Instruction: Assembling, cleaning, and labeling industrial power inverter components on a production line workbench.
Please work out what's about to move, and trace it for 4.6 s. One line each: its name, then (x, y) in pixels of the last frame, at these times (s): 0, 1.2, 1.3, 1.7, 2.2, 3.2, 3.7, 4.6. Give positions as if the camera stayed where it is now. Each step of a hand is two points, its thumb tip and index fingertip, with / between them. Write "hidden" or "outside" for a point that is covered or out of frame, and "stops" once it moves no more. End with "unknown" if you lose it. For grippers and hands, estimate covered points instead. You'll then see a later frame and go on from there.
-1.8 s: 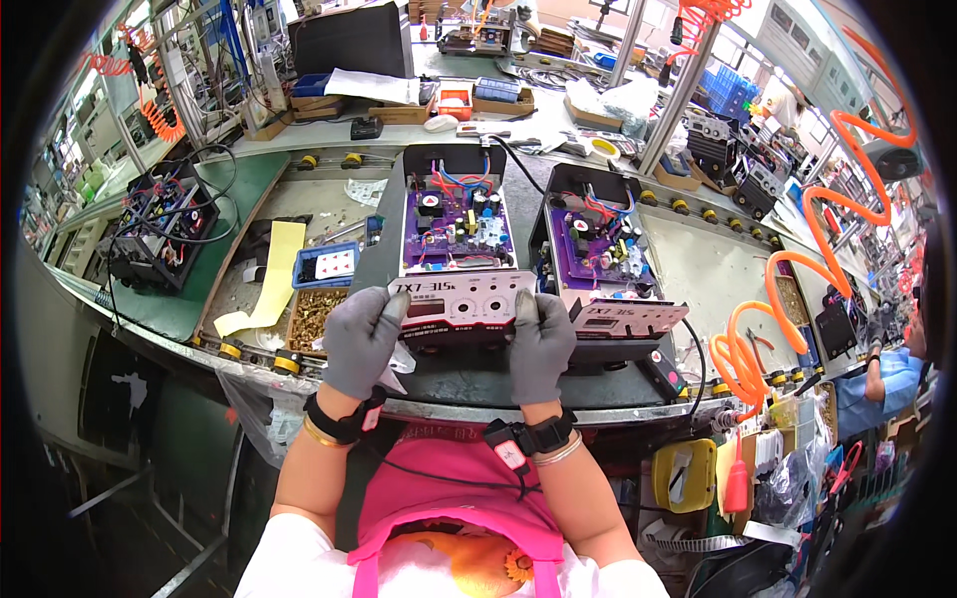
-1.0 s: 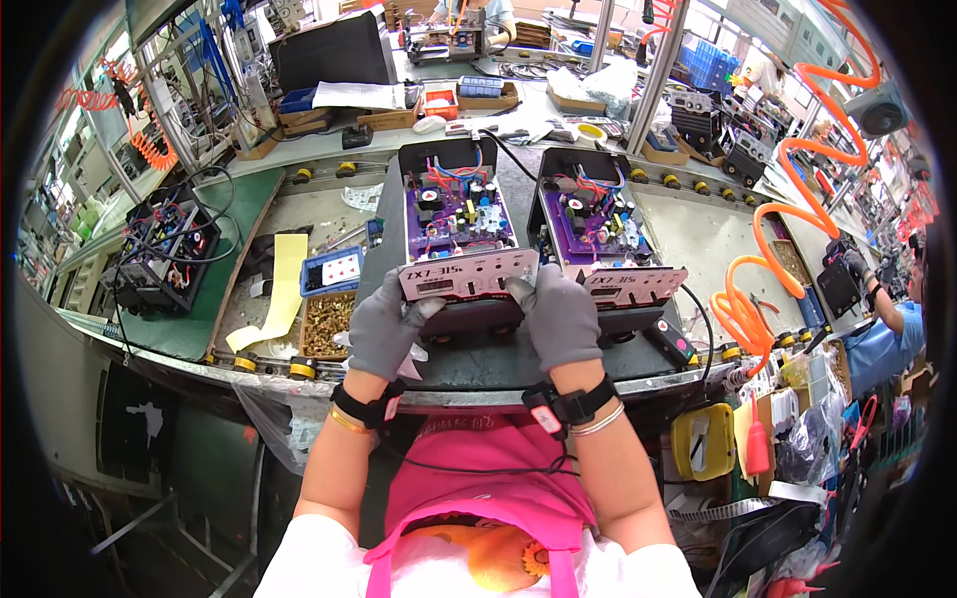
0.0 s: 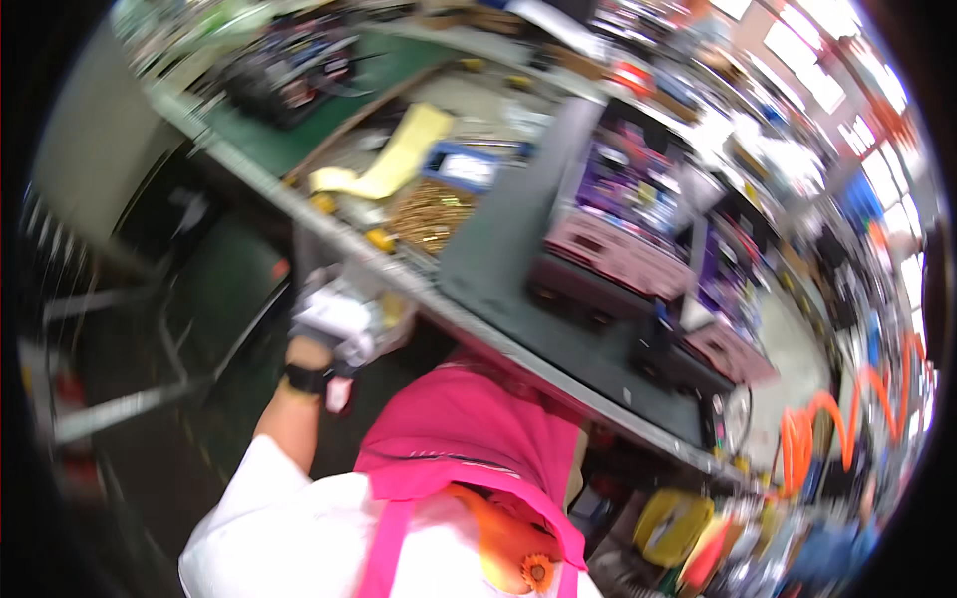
black control knob: hidden hidden hidden hidden (727, 412) (732, 364) stops
left hand: (328, 300)/(336, 297) (515, 333)/(551, 343) (599, 376)/(628, 403) (618, 380)/(636, 391) (661, 351)/(651, 311) (639, 356)/(631, 318) (644, 359)/(637, 316) (639, 351)/(629, 332)
right hand: (733, 327)/(734, 324) (708, 511)/(726, 496) (614, 453)/(636, 429) (622, 413)/(639, 392) (703, 399)/(721, 387) (711, 366)/(728, 353) (714, 364)/(730, 357) (710, 381)/(739, 373)

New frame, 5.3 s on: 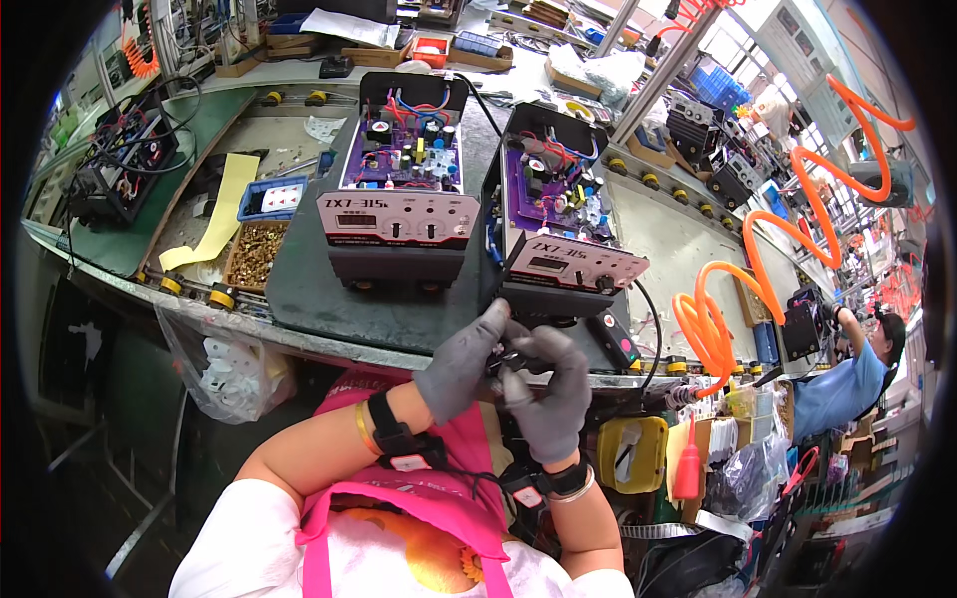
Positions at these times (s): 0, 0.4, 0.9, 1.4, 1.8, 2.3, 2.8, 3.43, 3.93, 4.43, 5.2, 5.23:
black control knob: (511, 359) (533, 358) (585, 281) (582, 275) (577, 270) (577, 275) stops
black control knob: hidden hidden hidden hidden hidden hidden (445, 342) (445, 238) stops
left hand: (500, 305)/(525, 330) (516, 331)/(524, 351) (488, 295)/(487, 274) (513, 289)/(509, 274) (515, 284)/(514, 276) (500, 277)/(504, 281) (430, 298)/(460, 297) (353, 285)/(336, 250) (370, 266)/(353, 236) (376, 263)/(368, 238) (375, 269)/(364, 245) (374, 269)/(363, 244)
right hand: (505, 374)/(530, 339) (520, 366)/(534, 332) (580, 294)/(590, 272) (583, 296)/(577, 272) (582, 297)/(574, 270) (574, 295)/(573, 266) (451, 350)/(439, 314) (448, 249)/(445, 221) (449, 243)/(441, 221) (452, 235)/(446, 219) (450, 245)/(448, 223) (449, 246)/(447, 224)

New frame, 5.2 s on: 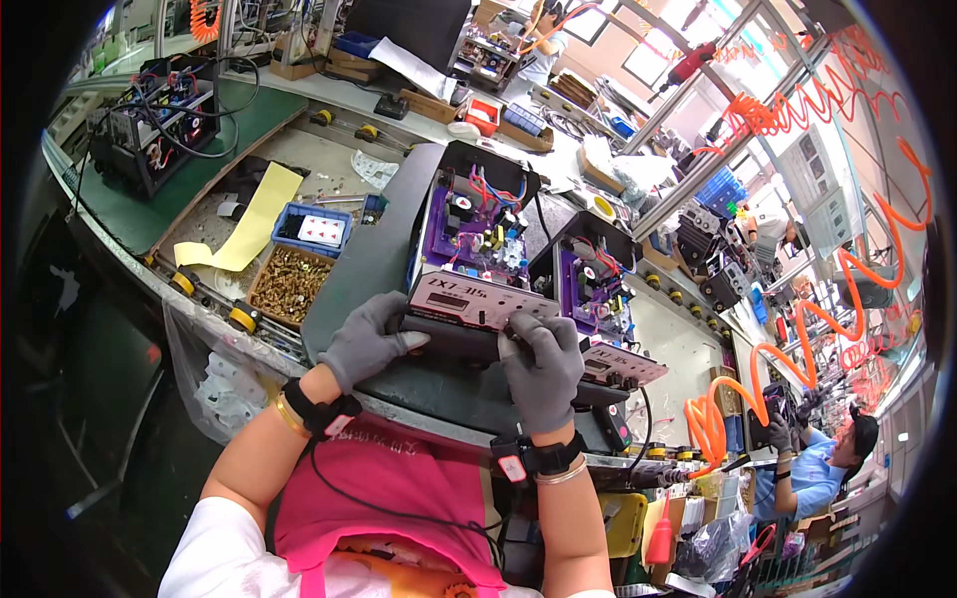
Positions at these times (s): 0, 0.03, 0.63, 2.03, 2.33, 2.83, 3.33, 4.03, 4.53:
right hand: (508, 337)/(516, 319) (507, 337)/(515, 319) (498, 331)/(509, 318) (480, 332)/(486, 306) (475, 332)/(488, 307) (487, 336)/(493, 311) (484, 329)/(486, 308) (491, 326)/(525, 278) (505, 338)/(522, 291)

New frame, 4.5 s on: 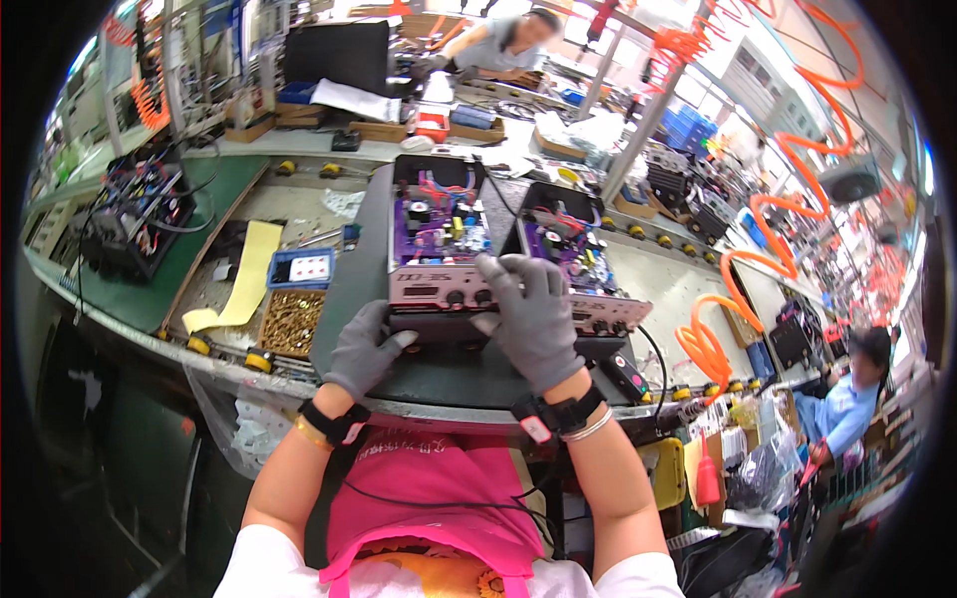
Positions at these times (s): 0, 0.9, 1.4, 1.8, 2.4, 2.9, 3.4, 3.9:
long white label strip: hidden hidden (744, 514) (744, 514) (701, 520) (724, 546) (749, 497) (749, 497)
left hand: (412, 336)/(393, 310) (393, 335)/(377, 304) (444, 401)/(440, 352) (511, 450)/(517, 423) (541, 472)/(544, 452) (526, 471)/(526, 450) (506, 466)/(510, 448) (505, 476)/(507, 455)
right hand: (486, 312)/(485, 264) (602, 327)/(632, 290) (691, 387)/(699, 381) (823, 471)/(824, 469) (771, 518)/(771, 522) (792, 534)/(798, 527) (785, 549)/(789, 550) (742, 552)/(765, 542)

